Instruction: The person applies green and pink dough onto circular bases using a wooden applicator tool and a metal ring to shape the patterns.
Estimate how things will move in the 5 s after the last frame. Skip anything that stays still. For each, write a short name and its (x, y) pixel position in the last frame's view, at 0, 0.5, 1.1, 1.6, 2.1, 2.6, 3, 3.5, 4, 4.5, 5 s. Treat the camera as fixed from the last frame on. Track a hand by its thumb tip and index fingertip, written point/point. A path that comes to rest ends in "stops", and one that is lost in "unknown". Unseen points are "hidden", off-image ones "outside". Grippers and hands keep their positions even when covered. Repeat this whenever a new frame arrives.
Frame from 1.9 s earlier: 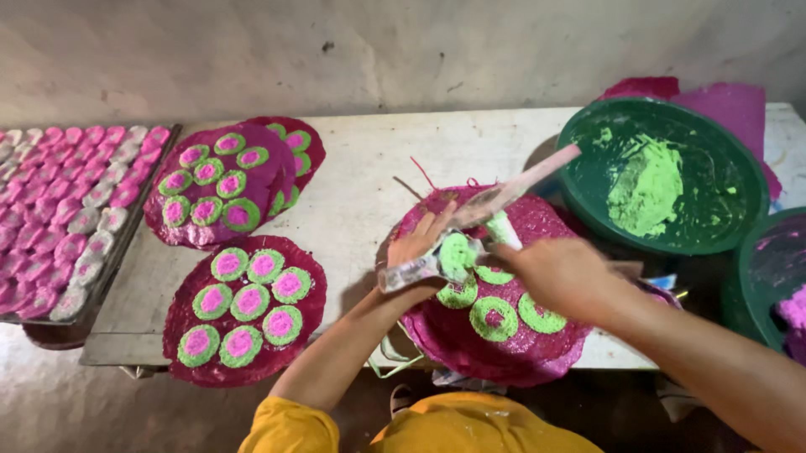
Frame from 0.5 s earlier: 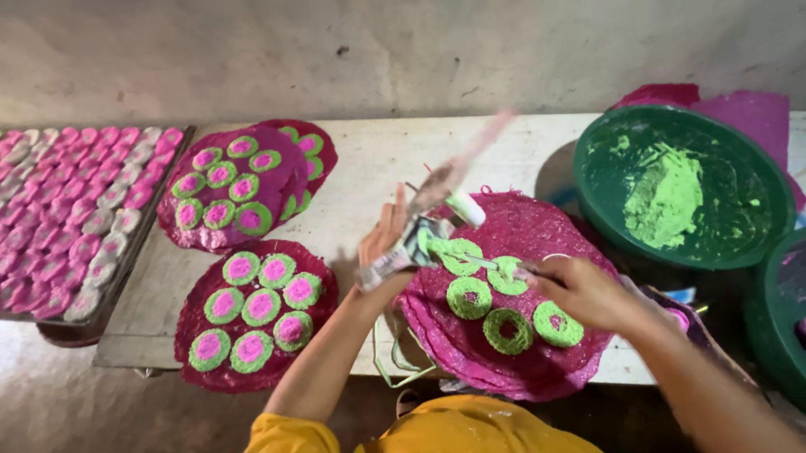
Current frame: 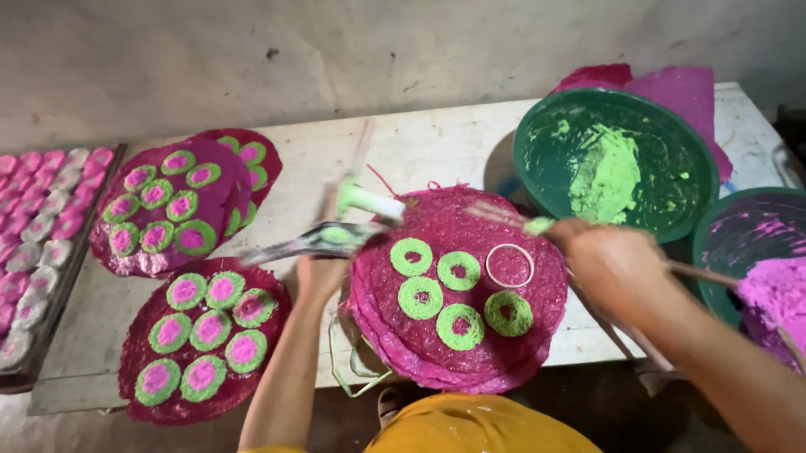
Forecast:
wooden press with green dough: (346, 226) (512, 266) (429, 343) (455, 289) (554, 265) (560, 280) (562, 287) (463, 317) (447, 312) (441, 300) (516, 313)
long wooden spatula: (604, 248) (619, 217) stops
thin pale shaping ring: (509, 266) (509, 266) (509, 266) (509, 266) (509, 266) (509, 266) (429, 330) stops
stack of round magenta mesh mats: (458, 289) (458, 289) (458, 289) (450, 278) (451, 292) (432, 289) stops
left hand: (354, 258)/(347, 255) (474, 327)/(484, 297) (449, 377)/(456, 336) (397, 324)/(354, 284) (365, 306)/(352, 280) (400, 277)/(399, 254) (422, 325)/(431, 315) (360, 247)/(393, 248) (358, 266)/(371, 272) (360, 250)/(373, 258) (420, 297)/(426, 282)
right hand: (581, 257)/(569, 237) (575, 226)/(571, 161) (459, 364)/(448, 321) (488, 374)/(472, 325) (535, 341)/(531, 298) (544, 357)/(545, 308) (545, 361)/(540, 320) (520, 319)/(500, 349) (476, 317)/(504, 356) (472, 310)/(487, 329) (558, 318)/(562, 356)

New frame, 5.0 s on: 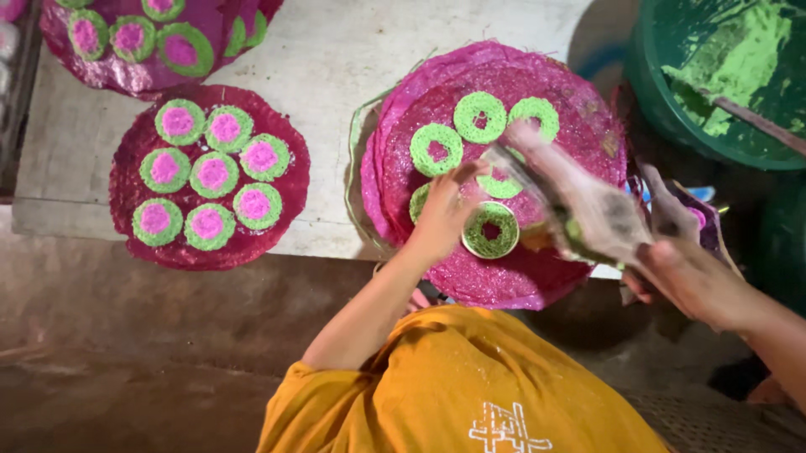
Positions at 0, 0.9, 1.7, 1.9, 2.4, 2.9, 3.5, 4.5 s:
wooden press with green dough: (588, 220) (737, 247) (616, 118) (588, 124) (592, 106) (660, 120) (805, 203) (625, 354)
thin pale shaping ring: (490, 230) (585, 162) (572, 154) (572, 154) (572, 154) (572, 154) (581, 178) (543, 193)
left hand: (476, 187)/(479, 166) (573, 193)/(575, 112) (534, 18)/(542, 48) (515, 34)/(519, 59) (520, 28)/(522, 52) (574, 61)/(591, 63) (571, 216)/(592, 126) (581, 342)/(597, 338)
right hand: (653, 238)/(627, 274) (787, 316)/(672, 278) (665, 130)/(655, 186) (636, 135)/(632, 178) (637, 122)/(640, 135) (737, 137)/(717, 184) outside/(735, 251) (738, 421)/(732, 343)

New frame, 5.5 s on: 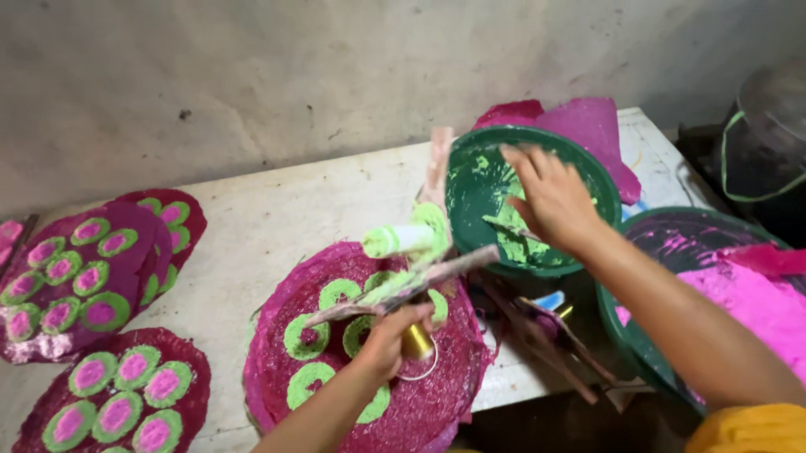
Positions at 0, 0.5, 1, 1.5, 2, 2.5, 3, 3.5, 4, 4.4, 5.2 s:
wooden press with green dough: (416, 258) (452, 208) (456, 205) (437, 203) (352, 300) (283, 357) (277, 381) (258, 373) (223, 363) (184, 355) (248, 350)
long wooden spatula: (523, 234) (537, 185) (518, 217) (522, 255) (473, 306) (411, 381) (325, 382) (300, 393) (280, 357) (267, 379) (308, 373)
left hand: (430, 311)/(432, 302) (469, 236)/(475, 238) (477, 233)/(480, 235) (455, 230)/(452, 226) (370, 309)/(368, 281) (298, 397)/(295, 364) (293, 408)/(295, 368) (254, 377)/(260, 360) (232, 370)/(225, 334) (197, 349)/(191, 324) (267, 378)/(258, 326)
right hand: (514, 218)/(513, 178) (545, 188)/(547, 192) (534, 217)/(536, 221) (532, 264)/(515, 253) (494, 306)/(479, 296) (388, 401)/(359, 379) (297, 395)/(268, 373) (281, 414)/(274, 392) (255, 388)/(246, 371) (271, 388)/(271, 361) (281, 387)/(272, 364)

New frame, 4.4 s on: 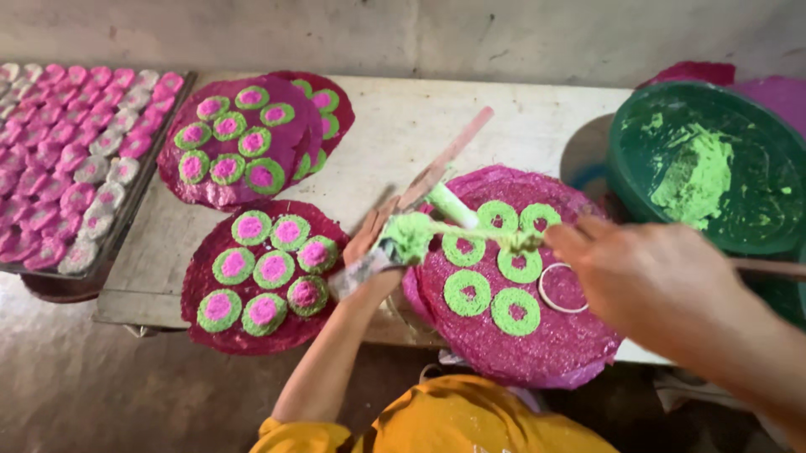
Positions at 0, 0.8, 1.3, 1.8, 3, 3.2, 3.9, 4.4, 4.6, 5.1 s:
wooden press with green dough: (409, 226) (464, 238) (445, 216) (476, 190) (702, 298) (676, 329) (639, 280) (594, 262) (579, 261) (583, 251)
long wooden spatula: (604, 252) (626, 260) (565, 230) (553, 243) (718, 212) stops
left hand: (425, 224)/(418, 201) (483, 268)/(472, 220) (455, 219)/(443, 192) (484, 206)/(470, 160) (645, 347)/(641, 314) (651, 356)/(631, 330) (616, 293)/(632, 214) (486, 218)/(508, 219) (475, 219)/(495, 225) (491, 203)/(507, 210)
right hand: (576, 265)/(557, 244) (561, 271)/(543, 249) (571, 252)/(554, 222) (546, 258)/(534, 240) outside (780, 365)/outside (708, 302)/(665, 330) (644, 260)/(652, 302) (628, 265)/(637, 299) (625, 259)/(626, 277)

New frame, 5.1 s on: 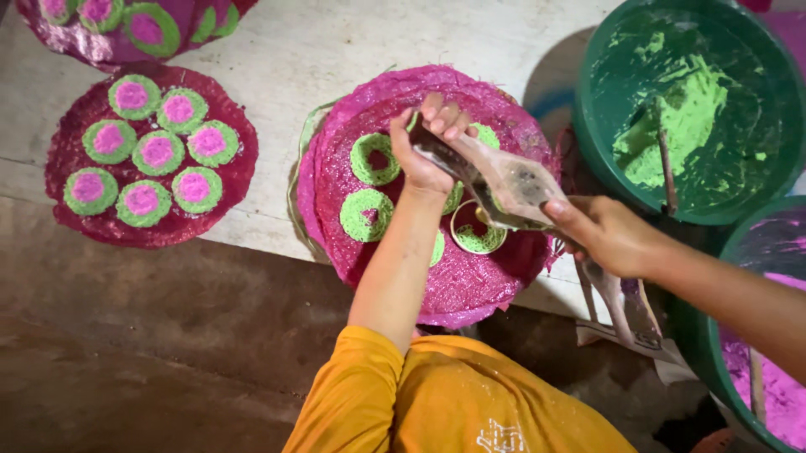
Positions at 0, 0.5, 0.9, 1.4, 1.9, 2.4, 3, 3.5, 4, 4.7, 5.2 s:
wooden press with green dough: (506, 186) (531, 211) (678, 228) (690, 261) (528, 262) (484, 251) (489, 245) (607, 247) (793, 224) (526, 42) (524, 64)
thin pale shaping ring: (479, 226) (479, 226) (485, 229) (483, 282) (474, 280) (474, 280) (474, 280) (476, 284) (423, 232) (280, 156) (317, 109)
left hand: (408, 109)/(426, 122) (439, 145)/(470, 148) (485, 264)/(499, 182) (491, 318)/(485, 238) (413, 177)/(477, 177) (362, 190)/(398, 208) (377, 183)/(405, 206) (484, 279)/(464, 216) (429, 274)/(384, 200) (310, 173)/(237, 130) (332, 122)/(283, 71)
right hand: (550, 203)/(552, 222) (594, 225)/(590, 267) (744, 285)/(631, 277) (755, 323)/(640, 291) (596, 270)/(567, 302) (524, 256)/(560, 300) (526, 255)/(528, 256) (664, 272)/(653, 299) (795, 276)/(721, 272) (527, 73)/(555, 63) (602, 198)/(625, 177)

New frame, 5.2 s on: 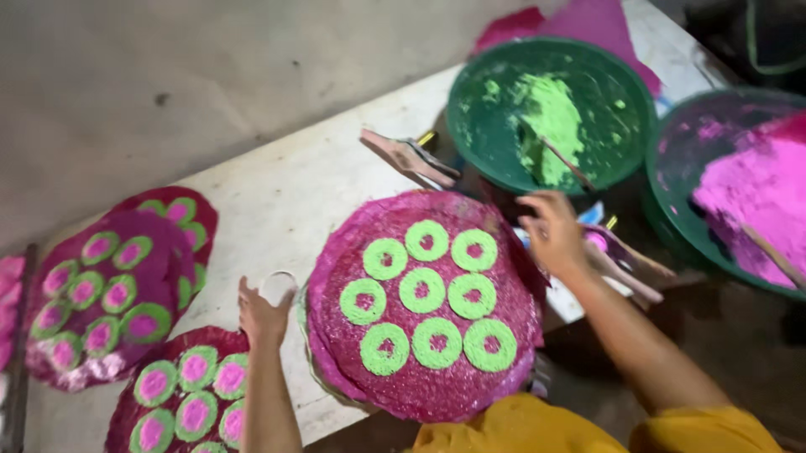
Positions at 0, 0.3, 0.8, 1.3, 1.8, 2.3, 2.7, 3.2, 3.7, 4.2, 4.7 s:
wooden press with pink dough: (604, 252) (579, 266) (553, 324) (410, 371) (389, 376) (332, 371) (336, 341) (317, 334) (310, 305) (326, 310) (380, 289)
thin pale shaping ring: (278, 291) (273, 293) (262, 298) stops
left hand: (295, 292)/(239, 279) (299, 268)/(256, 247) (456, 359)/(445, 303) (428, 396)/(408, 374) (416, 396)/(387, 374) (238, 298)/(296, 272) (256, 294)/(291, 300) (230, 287)/(272, 290) (248, 260)/(276, 266) (245, 265)/(275, 270) (320, 241)/(339, 251)
right hand: (518, 227)/(522, 204) (595, 297)/(626, 256) (577, 375)/(541, 385) (482, 372)/(444, 394) (472, 375)/(426, 387) (438, 332)/(431, 360) (410, 326)/(433, 339) (409, 304)/(422, 336) (380, 287)/(404, 299) (414, 283)/(432, 305) (436, 281)/(451, 280)

